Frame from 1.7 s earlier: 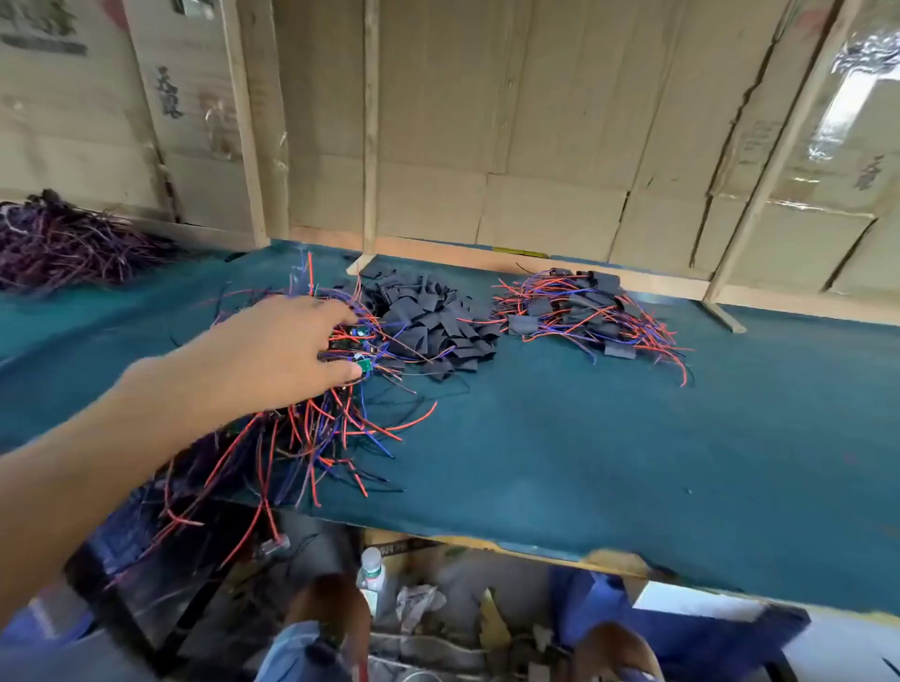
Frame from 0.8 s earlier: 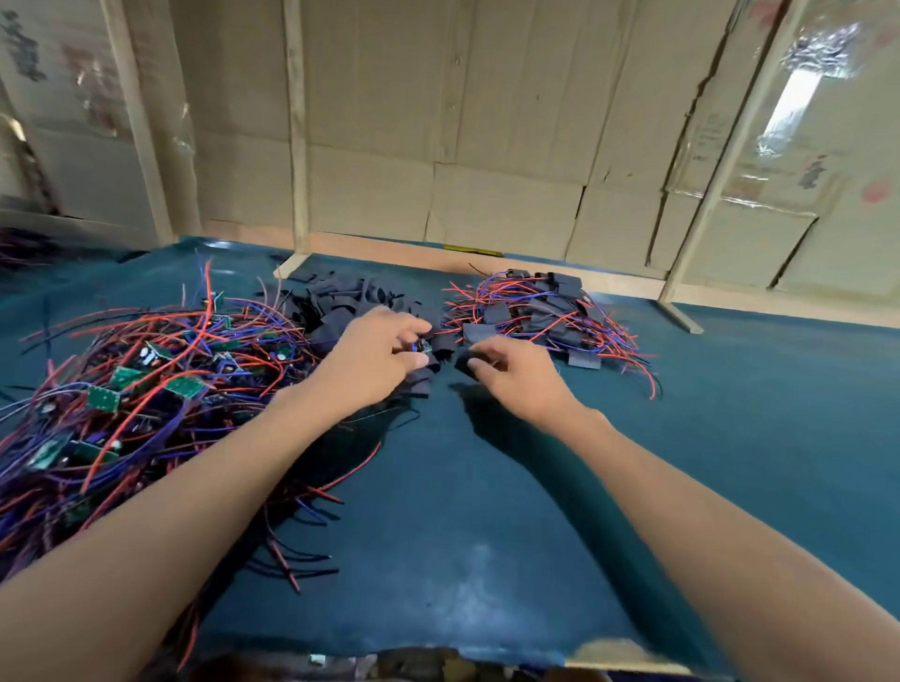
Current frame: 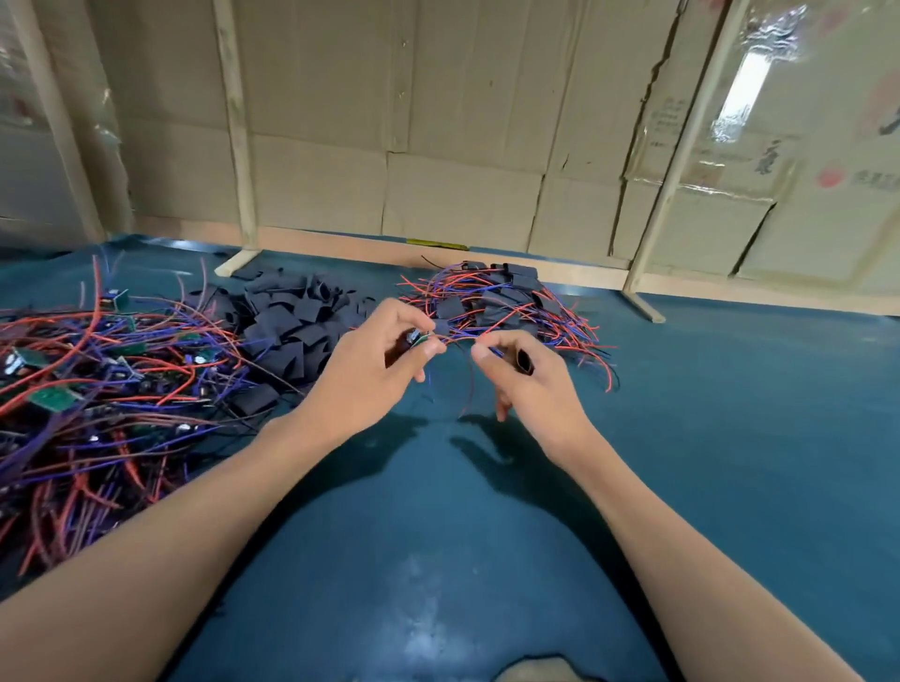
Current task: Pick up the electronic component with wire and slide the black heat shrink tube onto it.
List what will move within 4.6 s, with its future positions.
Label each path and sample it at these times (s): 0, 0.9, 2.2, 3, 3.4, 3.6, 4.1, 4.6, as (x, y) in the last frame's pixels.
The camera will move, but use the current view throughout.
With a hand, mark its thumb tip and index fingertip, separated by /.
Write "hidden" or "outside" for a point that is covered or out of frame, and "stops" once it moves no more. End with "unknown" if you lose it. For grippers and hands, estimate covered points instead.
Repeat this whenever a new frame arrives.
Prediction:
small circuit board with wires: (420, 337) (425, 377) (439, 376) (430, 371) (434, 376) (436, 373) (426, 357) (430, 359)
black heat shrink tube: (523, 361) (485, 389) (480, 396) (464, 371) (468, 365) (465, 362) (448, 352) (443, 358)
left hand: (437, 345)/(430, 333) (421, 391)/(443, 355) (443, 372)/(446, 373) (434, 381)/(435, 364) (449, 393)/(462, 342) (462, 391)/(470, 340) (437, 370)/(436, 334) (431, 377)/(428, 351)
right hand: (476, 351)/(481, 350) (450, 379)/(451, 397) (419, 421)/(452, 387) (455, 393)/(446, 356) (460, 386)/(452, 344) (458, 382)/(449, 356) (479, 340)/(457, 336) (513, 338)/(503, 340)

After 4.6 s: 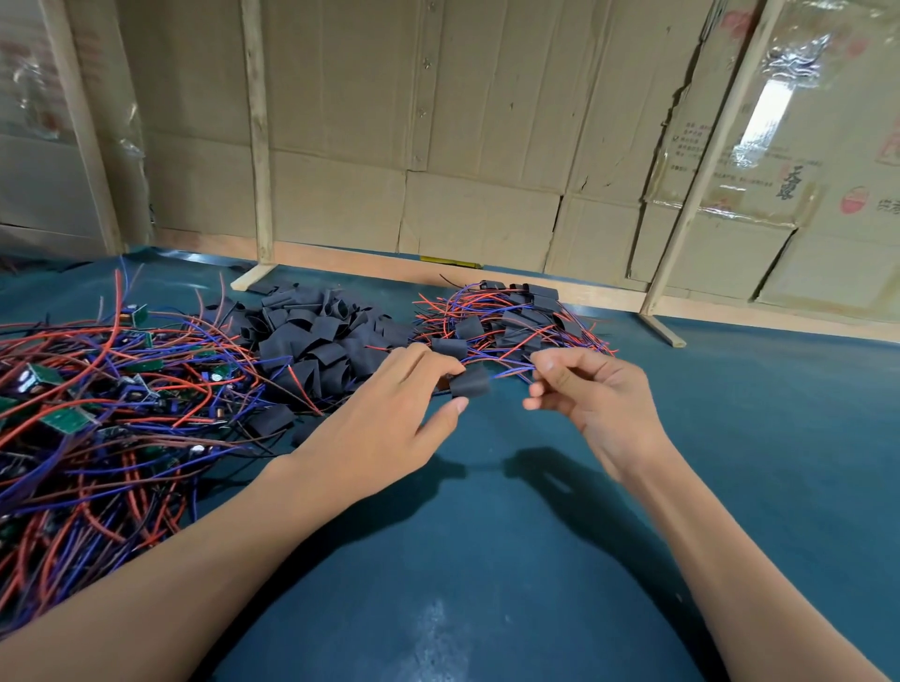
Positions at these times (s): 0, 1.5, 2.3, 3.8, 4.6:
small circuit board with wires: (456, 382) (436, 398) (437, 409) (445, 441) (525, 366)
black heat shrink tube: (470, 382) (443, 393) (453, 408) (443, 442) (525, 365)
left hand: (457, 403)/(454, 374) (465, 416)/(459, 364) (468, 429)/(469, 386) (465, 448)/(466, 438) (437, 409)/(443, 336)
right hand: (543, 363)/(531, 364) (563, 350)/(550, 346) (494, 402)/(483, 414) (490, 434)/(483, 440) (568, 365)/(560, 369)

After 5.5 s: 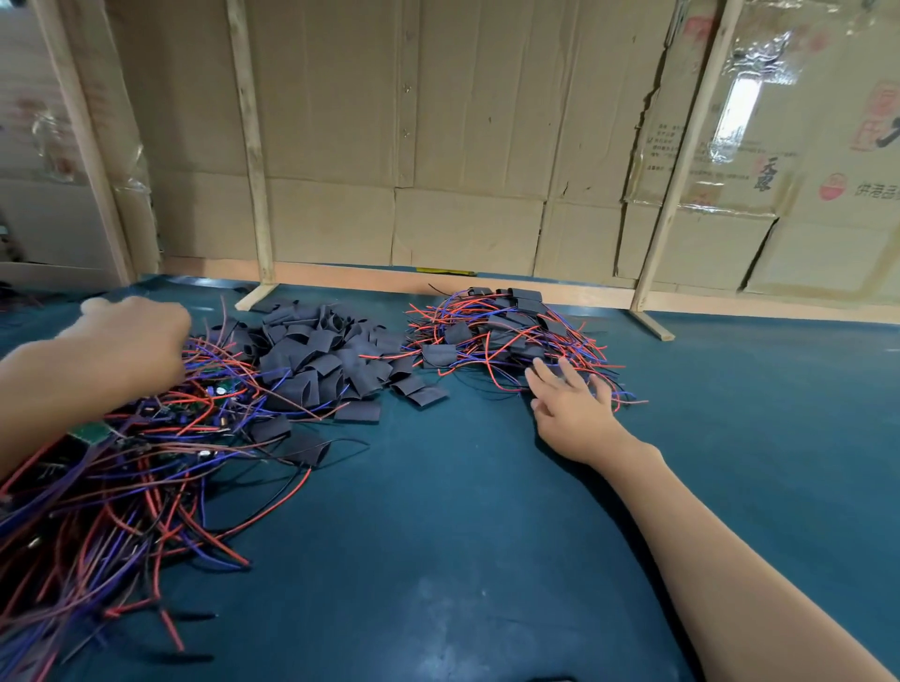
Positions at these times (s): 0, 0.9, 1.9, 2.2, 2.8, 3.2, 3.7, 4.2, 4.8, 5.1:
small circuit board with wires: hidden hidden hidden hidden (343, 450) (345, 426) (421, 356) (406, 431) (409, 440) (408, 385)
black heat shrink tube: hidden (400, 389) (403, 413) (443, 395) (468, 393) (478, 391) (477, 400) (475, 430) (525, 398) (528, 386)
left hand: (154, 360)/(147, 350) (337, 364)/(338, 338) (291, 406)/(252, 355) (320, 405)/(321, 383) (288, 449)/(293, 427) (310, 422)/(307, 403) (429, 360)/(440, 327) (424, 440)/(431, 401) (432, 463)/(423, 429) (430, 381)/(420, 373)
right hand: (541, 402)/(528, 371) (397, 431)/(392, 384) (390, 413)/(391, 413) (421, 392)/(425, 402) (446, 391)/(446, 398) (450, 393)/(460, 399) (474, 378)/(453, 360) (474, 433)/(475, 387) (505, 406)/(516, 395) (500, 387)/(488, 364)

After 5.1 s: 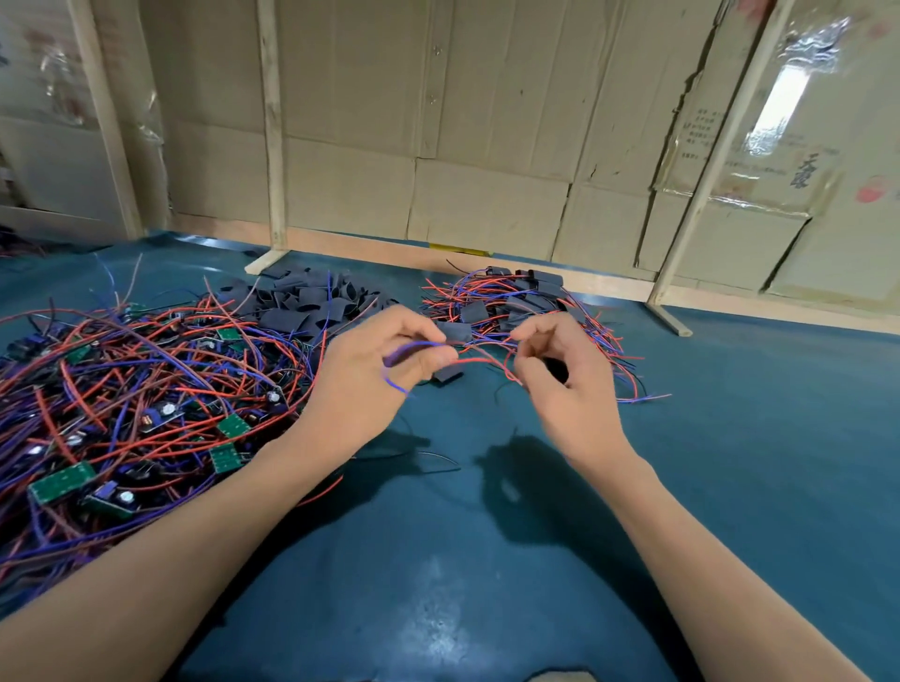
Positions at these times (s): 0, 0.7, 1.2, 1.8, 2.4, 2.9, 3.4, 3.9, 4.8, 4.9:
small circuit board with wires: (429, 359) (447, 344) (457, 371) (458, 394) (398, 449) (406, 485) (417, 497) (440, 495) (449, 424) (448, 425)
black heat shrink tube: (554, 368) (515, 383) (512, 413) (510, 422) (509, 450) (569, 387) (557, 385) (503, 378) (448, 382) (447, 379)
left hand: (452, 355)/(442, 346) (436, 333)/(453, 324) (457, 350)/(481, 343) (446, 340)/(461, 348) (414, 314)/(431, 315) (492, 399)/(497, 399) (501, 395)/(505, 403) (503, 415)/(494, 338) (476, 385)/(446, 375) (474, 384)/(443, 377)
right hand: (524, 367)/(513, 343) (464, 357)/(466, 363) (458, 365)/(469, 390) (452, 391)/(450, 405) (441, 421)/(440, 423) (599, 322)/(573, 326) (586, 309)/(558, 325) (529, 307)/(495, 326) (514, 324)/(507, 331) (517, 323)/(509, 330)

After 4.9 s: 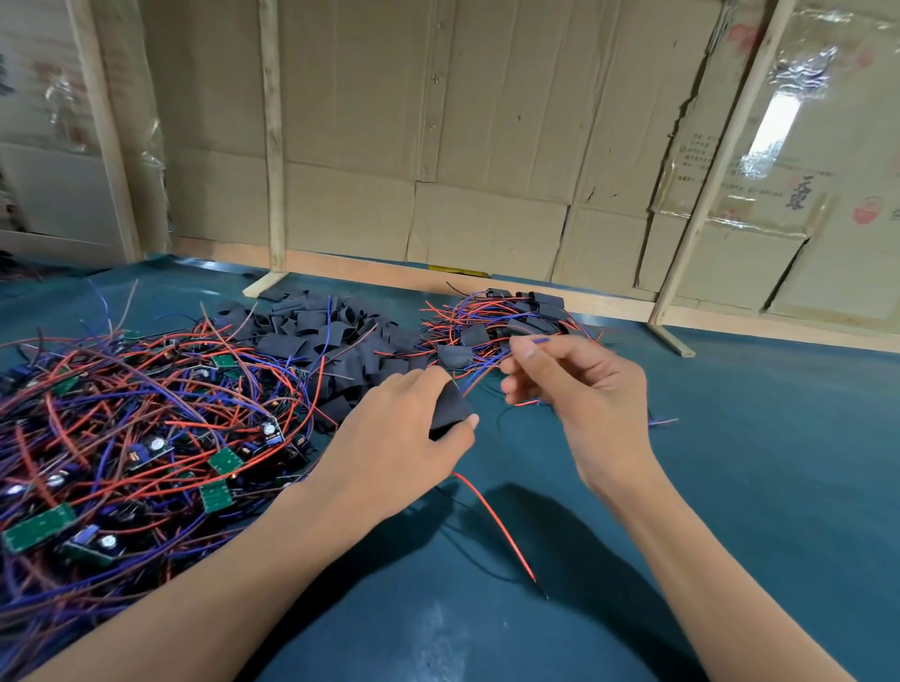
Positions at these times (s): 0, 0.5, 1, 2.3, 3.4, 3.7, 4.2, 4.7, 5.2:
small circuit board with wires: (450, 457) (458, 456) (442, 394) (433, 395) (437, 415) (440, 430) (453, 451) (457, 450) (465, 435)
black heat shrink tube: (449, 408) (459, 409) (480, 376) (475, 381) (468, 380) (467, 391) (478, 408) (479, 413) (479, 416)
left hand: (476, 413)/(444, 406) (486, 424)/(471, 398) (449, 404)/(467, 354) (485, 408)/(476, 362) (462, 380)/(494, 404) (470, 386)/(498, 421) (481, 404)/(506, 444) (488, 411)/(510, 451) (486, 416)/(503, 451)
right hand: (520, 350)/(512, 357) (494, 369)/(483, 384) (536, 338)/(529, 361) (540, 343)/(524, 357) (505, 358)/(487, 353) (510, 362)/(500, 368) (494, 361)/(520, 389) (499, 357)/(510, 379) (513, 350)/(523, 373)

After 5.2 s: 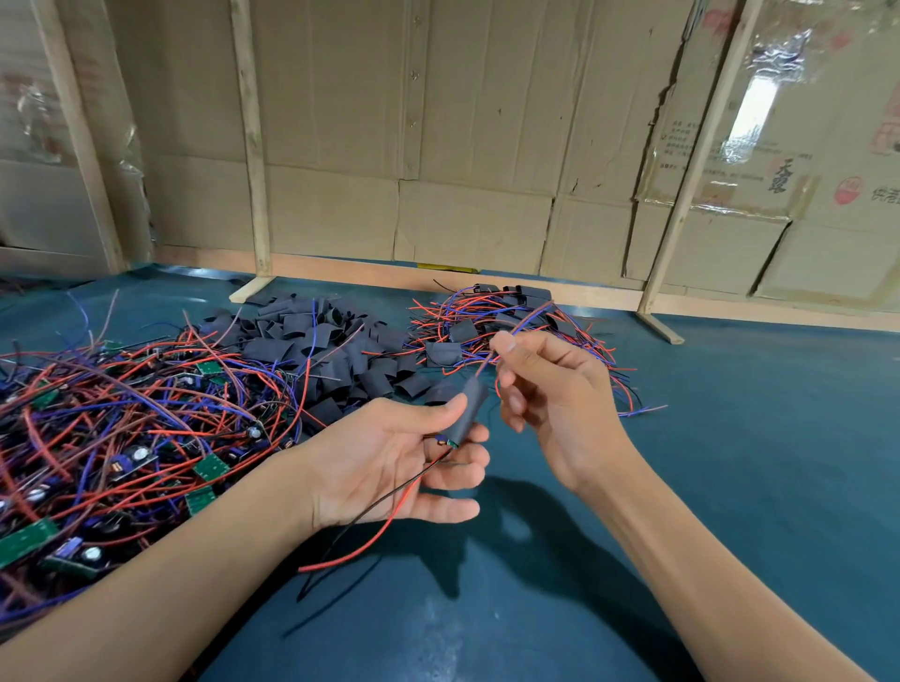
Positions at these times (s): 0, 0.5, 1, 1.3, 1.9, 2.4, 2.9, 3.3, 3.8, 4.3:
small circuit board with wires: (450, 430) (445, 392) (553, 311) (545, 375) (545, 377) (545, 377) hidden hidden hidden hidden
black heat shrink tube: (463, 411) (452, 385) (553, 311) (545, 375) (545, 377) (545, 377) hidden hidden hidden hidden
small circuit board with wires: hidden hidden hidden hidden hidden (314, 492) (444, 454) (465, 438) (518, 399) (516, 407)
black heat shrink tube: hidden hidden (440, 392) (440, 392) (428, 393) (419, 395) (412, 441) (404, 496) (426, 386) (444, 397)
left hand: (470, 410)/(489, 444) (466, 405)/(449, 396) (451, 415)/(428, 349) (447, 428)/(427, 388) (466, 398)/(443, 373) (440, 381)/(435, 342) (398, 446)/(406, 402) (425, 505)/(440, 448) (431, 392)/(436, 376) (462, 397)/(466, 375)
right hand: (495, 343)/(506, 366) (449, 388)/(464, 403) (566, 316)/(567, 317) (554, 395)/(565, 411) (495, 399)/(480, 385) (421, 481)/(419, 473) (545, 440)/(525, 420) (449, 452)/(444, 441) (510, 399)/(498, 406) (485, 402)/(503, 429)

